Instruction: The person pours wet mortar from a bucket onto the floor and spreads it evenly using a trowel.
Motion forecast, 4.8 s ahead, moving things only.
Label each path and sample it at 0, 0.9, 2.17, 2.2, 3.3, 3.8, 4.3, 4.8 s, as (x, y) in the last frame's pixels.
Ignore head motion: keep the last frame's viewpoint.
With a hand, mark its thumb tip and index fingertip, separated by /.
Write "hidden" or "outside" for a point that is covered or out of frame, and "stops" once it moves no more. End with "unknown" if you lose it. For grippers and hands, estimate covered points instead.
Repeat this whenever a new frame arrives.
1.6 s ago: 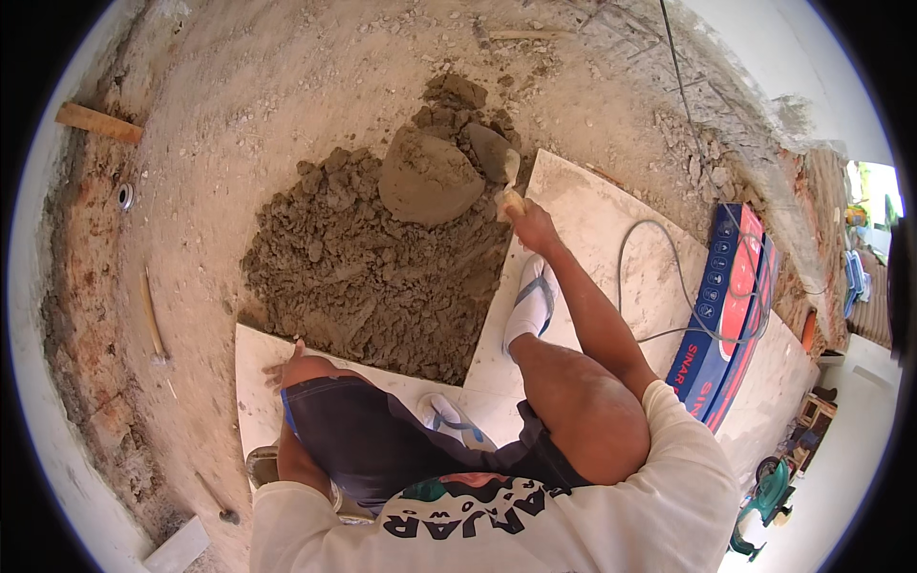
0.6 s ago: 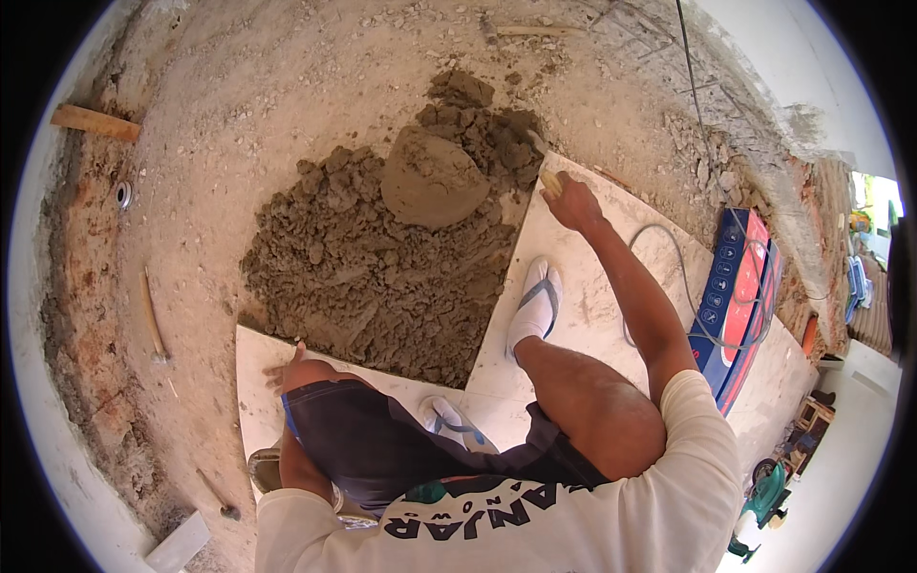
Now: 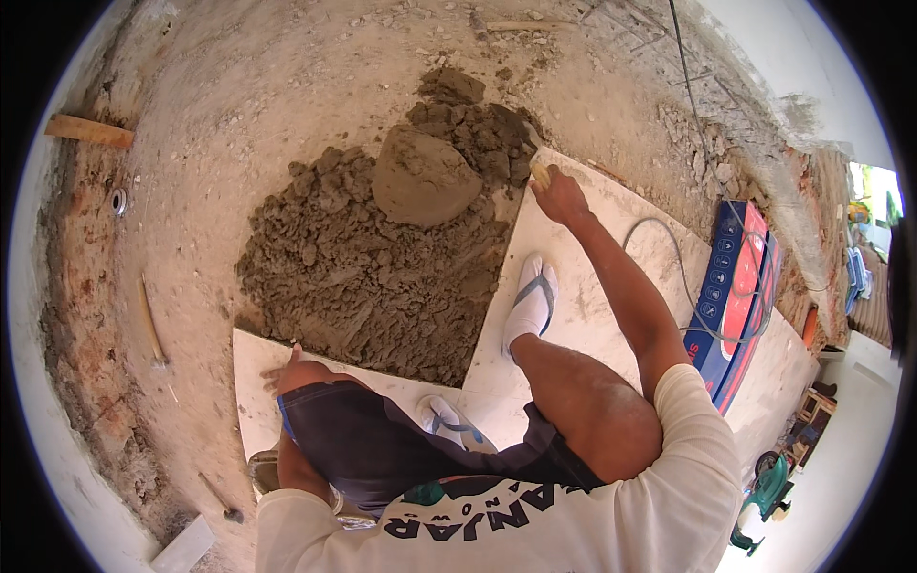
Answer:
metal trowel with wooden handle: (533, 146) (524, 195) (508, 169) (505, 167) (530, 176) (513, 208) (478, 181) (498, 173)
left hand: (311, 351)/(288, 363) (315, 363)/(308, 379) (316, 378)/(311, 385) (314, 378)/(310, 385) (315, 371)/(311, 382) (310, 364)/(311, 380) (320, 375)/(312, 386) (319, 373)/(312, 385)
right hand: (535, 183)/(551, 173) (519, 237)/(535, 224) (513, 211)/(529, 203) (512, 211)/(528, 203) (532, 220)/(550, 216) (530, 264)/(545, 255) (479, 243)/(499, 237) (493, 223)/(513, 223)

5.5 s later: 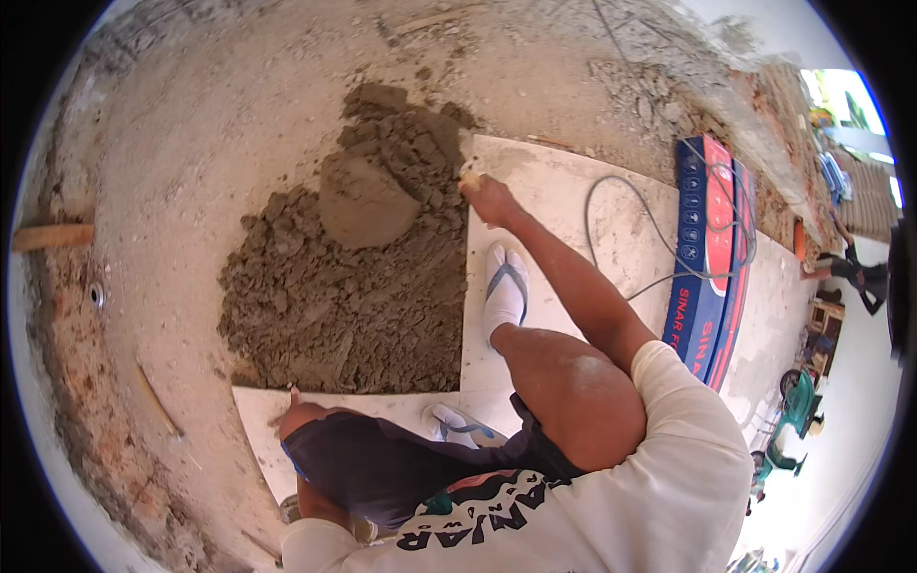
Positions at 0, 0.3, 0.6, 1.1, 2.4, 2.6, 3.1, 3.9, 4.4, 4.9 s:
metal trowel with wooden handle: (461, 155) (449, 141) (434, 163) (432, 150) (421, 201) (421, 214) (353, 191) (341, 163) (343, 162) (288, 122)
left hand: (326, 398)/(318, 409) (326, 349)/(314, 357) (328, 342)/(314, 348) (317, 395)/(306, 402) (327, 404)/(313, 410) (327, 401)/(313, 408) (301, 394)/(288, 426) (311, 382)/(284, 425) (309, 387)/(282, 428) (314, 398)/(289, 429)
right hand: (461, 186)/(479, 193) (439, 182)/(453, 191) (439, 199)/(454, 203) (457, 182)/(475, 186) (444, 241)/(451, 250) (439, 252)/(446, 261) (357, 221)/(375, 228) (381, 195)/(393, 175) (389, 179)/(396, 159) (330, 142)/(339, 118)

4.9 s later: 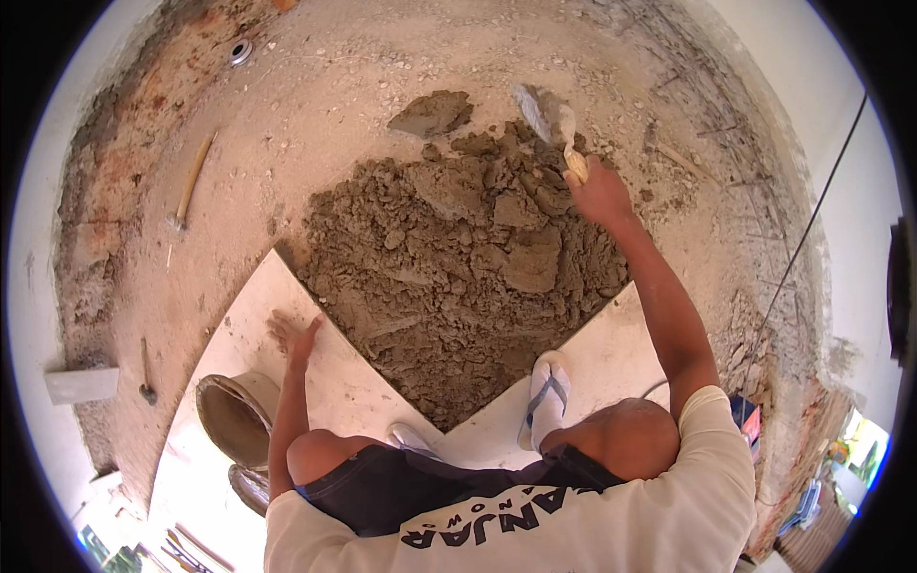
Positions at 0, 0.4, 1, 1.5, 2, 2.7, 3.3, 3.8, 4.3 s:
metal trowel with wooden handle: (557, 125) (460, 101) (474, 124) (492, 101) (520, 128) (496, 162) (480, 188) (497, 227) (591, 205)
left hand: (326, 316)/(276, 313) (343, 339)/(309, 327) (342, 361)/(319, 348) (344, 375)/(324, 363) (340, 370)/(322, 357) (343, 367)/(325, 354) (338, 364)/(321, 351) (324, 343)/(310, 323) (336, 336)/(323, 310)
right hand: (570, 177)/(589, 167) (498, 138)/(501, 114) (503, 153)/(503, 137) (530, 132)/(526, 111) (564, 169)/(557, 135) (543, 204)/(541, 173) (501, 248)/(514, 228) (510, 289)/(523, 271) (585, 263)/(602, 252)

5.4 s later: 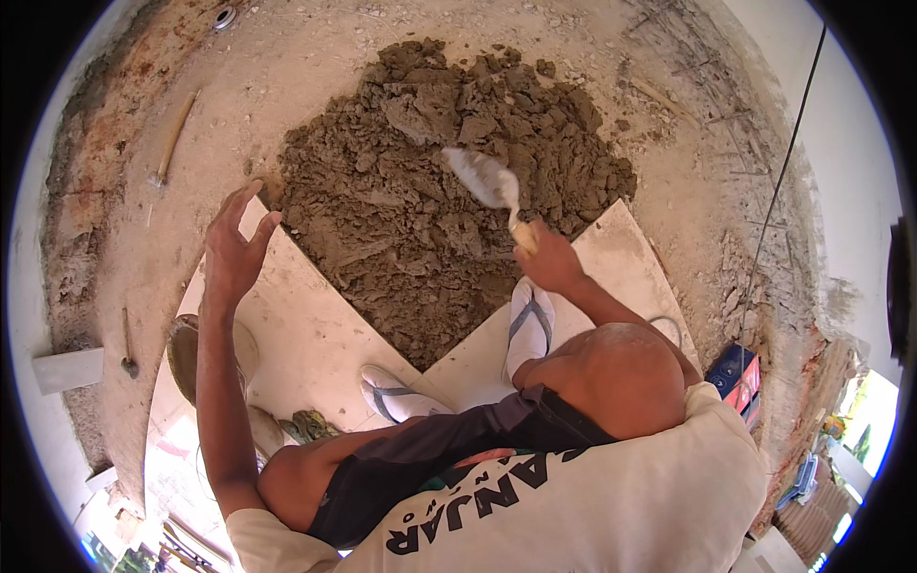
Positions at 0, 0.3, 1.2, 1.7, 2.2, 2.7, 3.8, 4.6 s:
metal trowel with wooden handle: (494, 185) (564, 176) (535, 229) (527, 262) (490, 128) (517, 83) (476, 61) (424, 126)
left hand: (274, 215)/(256, 183) (272, 229)/(254, 200) (300, 203)/(284, 167) (305, 207)/(287, 171) (311, 211)/(291, 176) (299, 224)/(278, 190) (302, 249)/(278, 219) (302, 260)/(280, 236)
right hand: (524, 247)/(538, 230) (564, 229)/(580, 214) (572, 273)/(577, 253) (563, 308)/(565, 286) (514, 170)/(535, 162) (529, 114)/(548, 121) (480, 83)/(501, 100) (458, 159)/(481, 150)

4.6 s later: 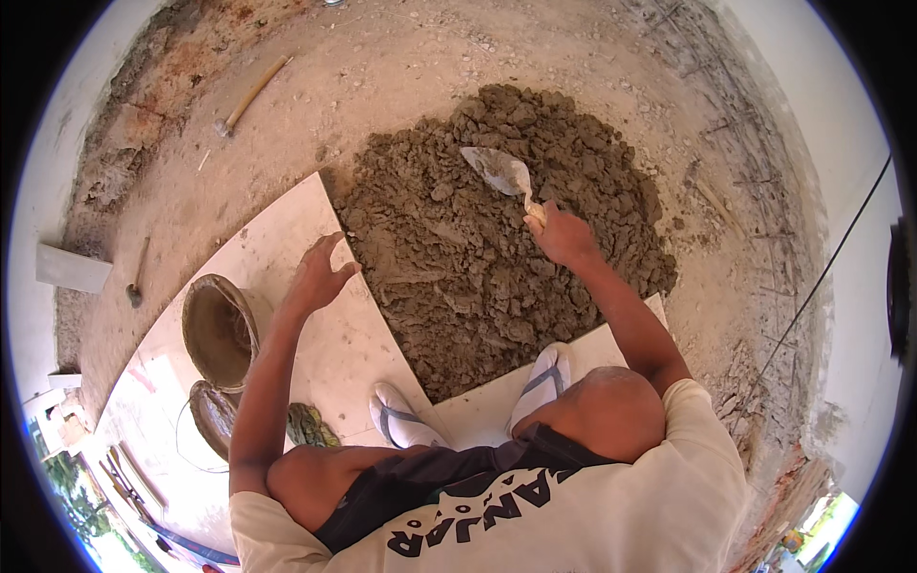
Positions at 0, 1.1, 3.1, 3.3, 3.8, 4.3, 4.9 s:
metal trowel with wooden handle: (506, 175) (541, 124) (495, 113) (418, 154) (439, 143) (578, 108) (404, 158)
left hand: (356, 265)/(340, 234) (351, 290)/(323, 256) (360, 290)/(325, 252) stops
right hand: (529, 217)/(550, 213) (554, 154)/(573, 170) (494, 166)/(513, 151) (449, 198)/(462, 178) (463, 193)/(478, 173) (579, 129)/(593, 139) (412, 184)/(423, 203)

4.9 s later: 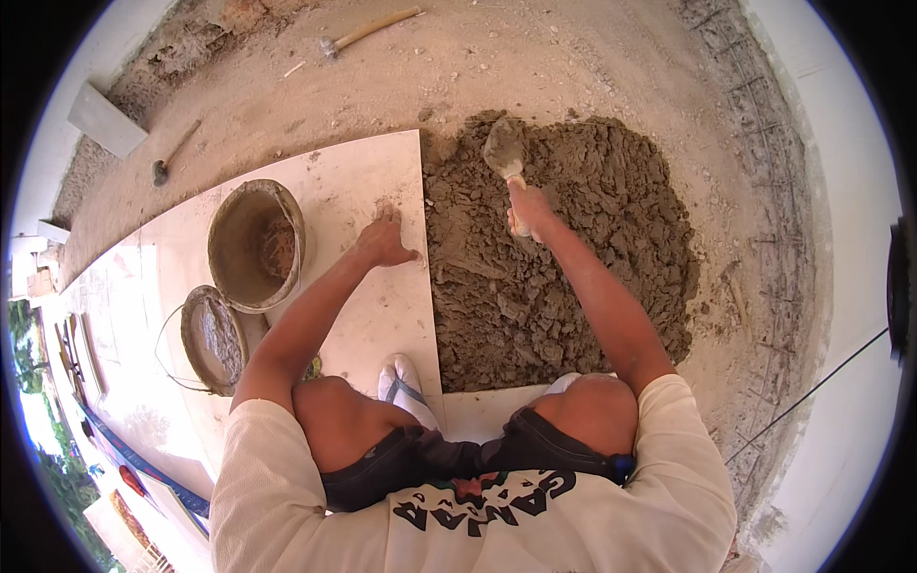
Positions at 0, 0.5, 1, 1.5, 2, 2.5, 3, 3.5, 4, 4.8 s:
metal trowel with wooden handle: (507, 155) (511, 201) (616, 171) (686, 221) (631, 237) (565, 301) (582, 305) (753, 375) outside (772, 499)
left hand: (415, 257)/(392, 209) (410, 247)/(391, 210) (407, 240)/(390, 206) (391, 239)/(379, 207) (401, 223)/(389, 192) (404, 212)/(390, 179) (406, 128)/(391, 96) (276, 296)/(265, 248) (201, 527)/(181, 457) (128, 451)/(130, 425)
right hand: (506, 182)/(507, 203) (530, 239)/(550, 234) (618, 202)/(635, 207) (669, 260)/(684, 252) (623, 284)/(638, 267) (576, 349)/(584, 330) (594, 360)/(606, 342) (736, 443)/(745, 437) outside outside

